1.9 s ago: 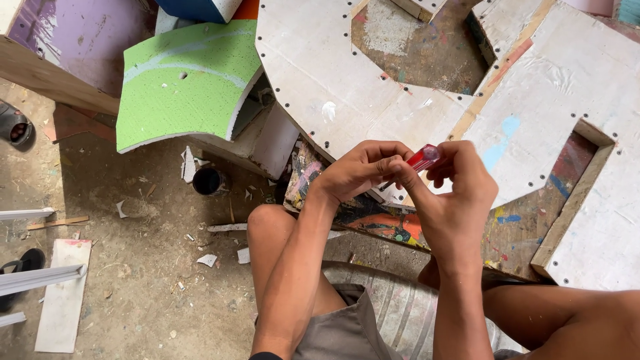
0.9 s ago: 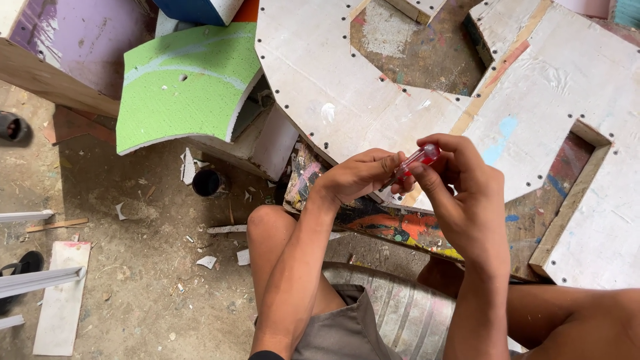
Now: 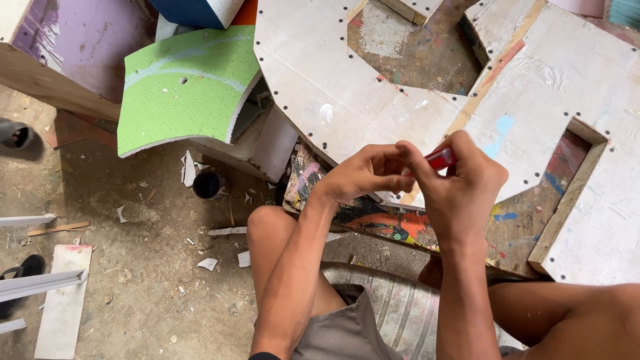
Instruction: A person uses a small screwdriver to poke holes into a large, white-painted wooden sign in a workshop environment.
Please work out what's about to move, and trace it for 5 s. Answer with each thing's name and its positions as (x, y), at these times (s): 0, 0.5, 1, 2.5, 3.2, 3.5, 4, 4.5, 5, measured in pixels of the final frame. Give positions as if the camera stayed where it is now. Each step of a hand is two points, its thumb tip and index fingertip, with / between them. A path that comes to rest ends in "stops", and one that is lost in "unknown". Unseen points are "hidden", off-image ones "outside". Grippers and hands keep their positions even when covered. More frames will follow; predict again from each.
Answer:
red-handled screwdriver: (428, 164) (419, 160) (412, 164) (418, 159) (417, 162) (418, 163) (420, 166) (415, 160) (411, 157)
left hand: (409, 182)/(419, 176) (400, 163)/(419, 173) (401, 155)/(413, 189) (405, 166)/(412, 179) (402, 158)/(411, 179) (404, 157)/(419, 174) (408, 158)/(432, 165) (392, 145)/(413, 170) (400, 148)/(401, 183)
right hand: (406, 149)/(440, 172) (409, 153)/(435, 156) (404, 160)/(426, 147) (402, 151)/(432, 152) (413, 163)/(416, 134) (417, 162)/(419, 135) (427, 167)/(426, 134) (407, 161)/(421, 149) (405, 163)/(405, 142)

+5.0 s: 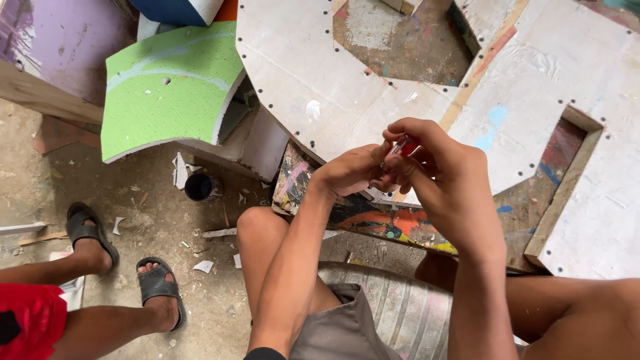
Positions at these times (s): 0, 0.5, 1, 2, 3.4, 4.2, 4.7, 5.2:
red-handled screwdriver: (398, 152) (395, 157) (401, 160) (399, 158) (377, 164) (393, 156) (381, 148) (400, 154)
left hand: (387, 143)/(391, 179) (384, 156)/(386, 182) (385, 173)/(404, 178) (383, 164)/(403, 163) (382, 156)/(392, 166) (418, 158)/(406, 154) (399, 118)/(388, 161) (430, 116)/(409, 170)
right hand: (391, 159)/(391, 137) (393, 165)/(397, 129) (387, 156)/(414, 138) (394, 155)/(412, 138) (384, 165)/(377, 151) (407, 157)/(420, 152) (448, 168)/(426, 187) (431, 176)/(417, 193)

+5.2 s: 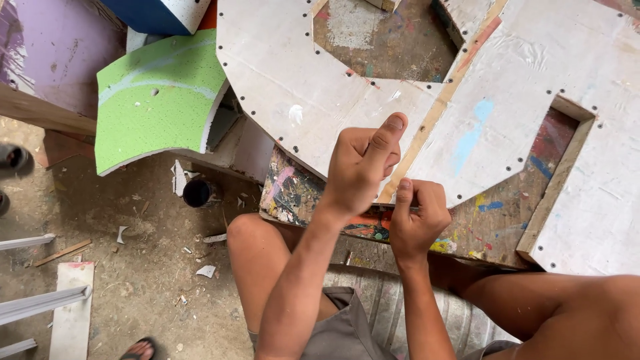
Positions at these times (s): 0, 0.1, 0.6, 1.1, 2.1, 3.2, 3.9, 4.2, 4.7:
red-handled screwdriver: (368, 160) (370, 158) (380, 163) (367, 169) (247, 149) (287, 111) (289, 111) (280, 123) (286, 114)
left hand: (394, 121)/(379, 176) (388, 115)/(371, 171) (396, 140)/(394, 183) (392, 137)/(366, 178) (217, 128)/(230, 151) (258, 79)/(292, 87) (270, 75)/(302, 124) (250, 103)/(305, 128) (247, 101)/(313, 126)
right hand: (411, 178)/(399, 195) (411, 178)/(399, 197) (410, 177)/(399, 196) (405, 176)/(396, 197) (377, 177)/(382, 177) (379, 177)/(381, 177) (297, 110)/(280, 99) (265, 95)/(342, 100) (303, 107)/(319, 94)

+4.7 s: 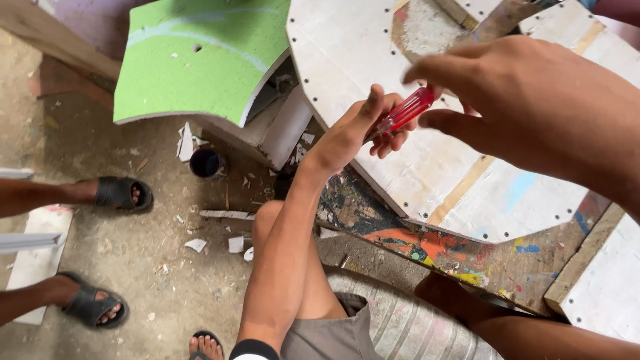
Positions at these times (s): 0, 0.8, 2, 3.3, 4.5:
left hand: (374, 93)/(412, 133) (366, 91)/(408, 135) (367, 94)/(405, 136) (370, 96)/(405, 145) (370, 95)/(400, 144)
right hand: (418, 113)/(437, 103) (405, 138)/(407, 113) (390, 112)/(444, 129) (396, 87)/(465, 113) (406, 91)/(456, 117)

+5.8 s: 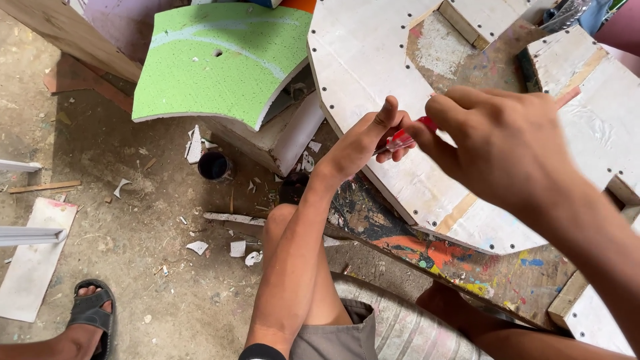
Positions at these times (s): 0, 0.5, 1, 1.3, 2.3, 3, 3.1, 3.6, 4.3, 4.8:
red-handled screwdriver: (403, 138) (403, 135) (404, 131) (402, 132) (406, 129) (413, 103) (411, 102) (414, 127) (409, 118) (422, 112)
left hand: (390, 103)/(403, 149) (387, 105)/(399, 146) (387, 108)/(412, 150) (386, 106)/(410, 150) (397, 107)/(423, 136) (421, 106)/(429, 84) (413, 104)/(430, 79) (439, 104)/(445, 119) (437, 91)/(423, 120) (461, 86)/(422, 129)
right hand: (413, 123)/(452, 138) (413, 111)/(460, 134) (412, 105)/(466, 131) (422, 130)/(452, 126) (415, 101)/(457, 129) (463, 261)/(468, 251) (461, 249)/(470, 251) (443, 234)/(454, 241) stops

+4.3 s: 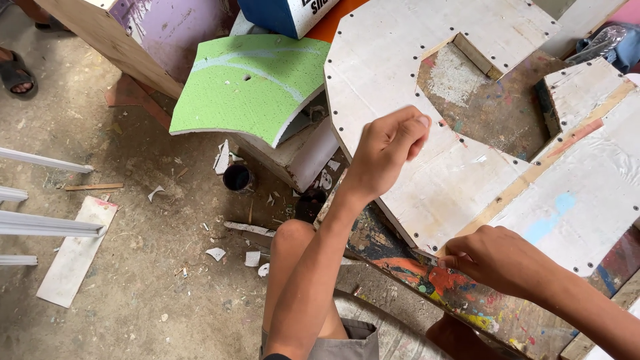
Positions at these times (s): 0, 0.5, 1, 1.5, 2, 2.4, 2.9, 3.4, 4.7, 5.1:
red-handled screwdriver: (397, 145) (407, 141) (396, 147) (395, 131) (399, 135) (395, 148) (412, 141) (400, 148) (403, 153) (404, 159)
left hand: (423, 122)/(411, 148) (442, 119)/(407, 157) (413, 126)/(395, 155) (424, 107)/(406, 140) (439, 121)/(397, 147) (421, 127)/(393, 145) (451, 119)/(409, 155) (444, 132)/(403, 151) (439, 122)/(410, 153) (444, 136)/(403, 150)

